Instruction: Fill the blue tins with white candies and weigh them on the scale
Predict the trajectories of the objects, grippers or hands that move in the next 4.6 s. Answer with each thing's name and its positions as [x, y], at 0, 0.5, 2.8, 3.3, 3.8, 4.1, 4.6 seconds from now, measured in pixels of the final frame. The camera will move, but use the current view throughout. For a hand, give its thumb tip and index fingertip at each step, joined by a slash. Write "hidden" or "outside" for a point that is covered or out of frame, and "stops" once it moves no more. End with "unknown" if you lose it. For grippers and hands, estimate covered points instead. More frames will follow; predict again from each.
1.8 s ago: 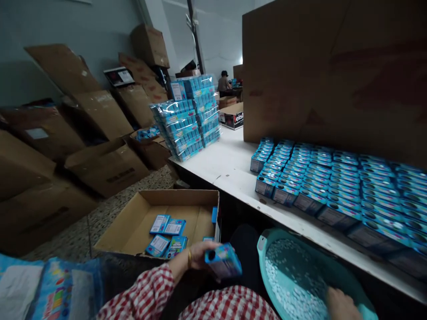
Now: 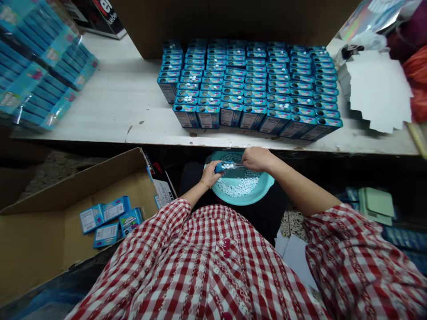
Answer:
blue candy tin: [222, 167] [215, 169] [262, 145] [261, 145] [267, 144] [279, 201] [239, 205]
narrow metal scoop: [236, 165] [250, 175] [327, 137] stops
turquoise basin with grey handle: hidden hidden hidden hidden [340, 186] [343, 228] [295, 210]
left hand: [223, 173]/[223, 164] [217, 173]/[212, 167] [266, 142]/[257, 144] [265, 141]/[256, 145] [272, 143]/[262, 139] [287, 192]/[281, 192] [240, 195]/[248, 199]
right hand: [240, 163]/[245, 163] [259, 176]/[258, 177] unknown

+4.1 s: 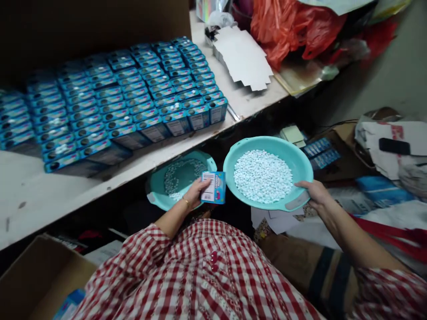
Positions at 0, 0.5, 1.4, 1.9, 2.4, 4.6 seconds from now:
blue candy tin: [213, 188] [188, 211] [169, 214] [180, 204] [181, 213] [144, 206]
narrow metal scoop: [233, 112] [233, 112] [233, 112] [233, 112] [233, 112] [232, 132]
turquoise basin with grey handle: [268, 173] [211, 195] [163, 205] [192, 196] [190, 218] hidden
left hand: [212, 178]/[213, 178] [184, 203]/[192, 202] [170, 204]/[175, 205] [176, 198]/[182, 198] [177, 205]/[184, 205] [145, 206]/[139, 204]
right hand: [293, 184]/[294, 178] [226, 180]/[229, 173] [119, 175]/[120, 155] [198, 198]/[213, 161] [184, 206]/[193, 168] [215, 156]/[216, 154]

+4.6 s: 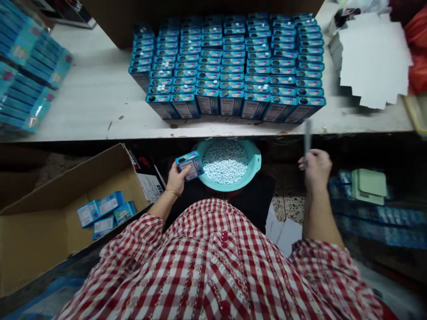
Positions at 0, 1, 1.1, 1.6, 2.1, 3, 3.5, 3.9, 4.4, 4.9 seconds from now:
blue candy tin: [189, 165] [196, 164] [199, 162] [211, 158] [209, 158] [204, 156] [209, 161] [204, 161] [198, 157] [208, 158]
narrow metal scoop: [308, 142] [223, 163] [226, 161] [222, 159] [230, 153] [224, 161] [213, 161] [228, 159] [219, 168] [215, 161]
left hand: [192, 166]/[186, 161] [196, 167]/[193, 162] [200, 168]/[197, 161] [213, 163]/[212, 154] [207, 163]/[206, 154] [204, 161]/[201, 153] [209, 165]/[210, 156] [202, 166]/[201, 157] [199, 161]/[195, 154] [207, 163]/[207, 155]
right hand: [275, 157]/[273, 155] [234, 168]/[228, 166] [237, 167]/[233, 165] [238, 157]/[232, 158] [247, 155]/[240, 154] [240, 168]/[234, 166] [231, 157]/[227, 162] [240, 165]/[235, 164] [233, 174]/[228, 172] [233, 161]/[229, 164]

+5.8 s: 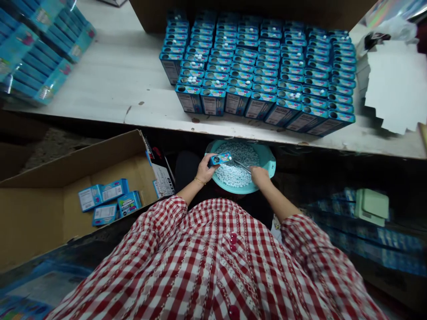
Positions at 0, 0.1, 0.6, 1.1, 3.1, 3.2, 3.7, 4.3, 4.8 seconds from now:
blue candy tin: [220, 159] [220, 160] [218, 159] [221, 162] [170, 74] stops
blue candy tin: [129, 203] [129, 203] [129, 203] [129, 203] hidden [89, 206] [195, 198] [201, 198] [200, 197]
right hand: [253, 173]/[248, 171] [248, 175]/[243, 174] [256, 174]/[249, 173] [261, 164]/[253, 163] [249, 175]/[250, 172] [249, 175]/[249, 172] [251, 172]/[247, 172] [315, 113]/[328, 102] [267, 109]/[273, 93]

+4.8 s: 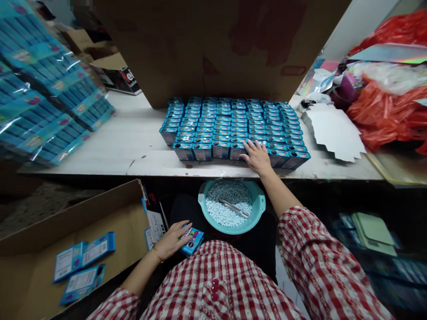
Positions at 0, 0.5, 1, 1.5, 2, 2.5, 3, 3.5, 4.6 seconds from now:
blue candy tin: [191, 240] [185, 239] [180, 222] [189, 216] [201, 209] [206, 197] [215, 198] [219, 199] [205, 194]
narrow metal scoop: [234, 208] [234, 208] [232, 207] [236, 205] [227, 210] [236, 195] [231, 196] [234, 195] [235, 198]
left hand: [190, 239]/[193, 224] [188, 258]/[195, 228] [189, 236]/[194, 213] [194, 214]/[196, 206] [204, 206]/[203, 203] [208, 201]/[206, 192] [218, 202]/[219, 192] [218, 203]/[220, 193] [208, 199]/[204, 190]
right hand: [243, 154]/[245, 143] [219, 152]/[220, 141] [235, 203]/[235, 200] [240, 209]/[240, 207] [234, 215]/[232, 217] [243, 203]/[241, 205] [241, 193]/[240, 197] [245, 194]/[245, 195] [246, 203]/[239, 203]

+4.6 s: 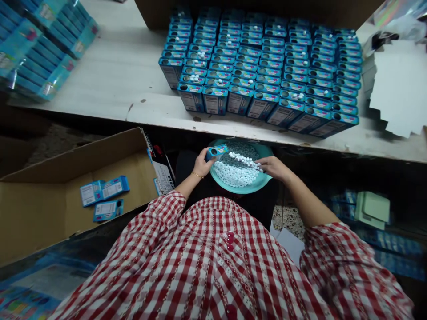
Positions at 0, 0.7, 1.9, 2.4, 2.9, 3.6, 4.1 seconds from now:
blue candy tin: [216, 153] [225, 159] [219, 155] [225, 158] [223, 155] [214, 154] [223, 157]
narrow metal scoop: [246, 161] [239, 158] [243, 158] [237, 158] [252, 155] [234, 170] [238, 159]
left hand: [216, 159]/[213, 149] [225, 163]/[227, 154] [219, 160]/[218, 150] [223, 163]/[225, 154] [221, 161]/[221, 152] [214, 161]/[209, 152] [221, 162]/[222, 153]
right hand: [257, 168]/[250, 167] [250, 156]/[248, 157] [256, 164]/[250, 165] [247, 156]/[241, 157] [261, 159]/[253, 157] [246, 175]/[240, 173] [251, 159]/[246, 162]

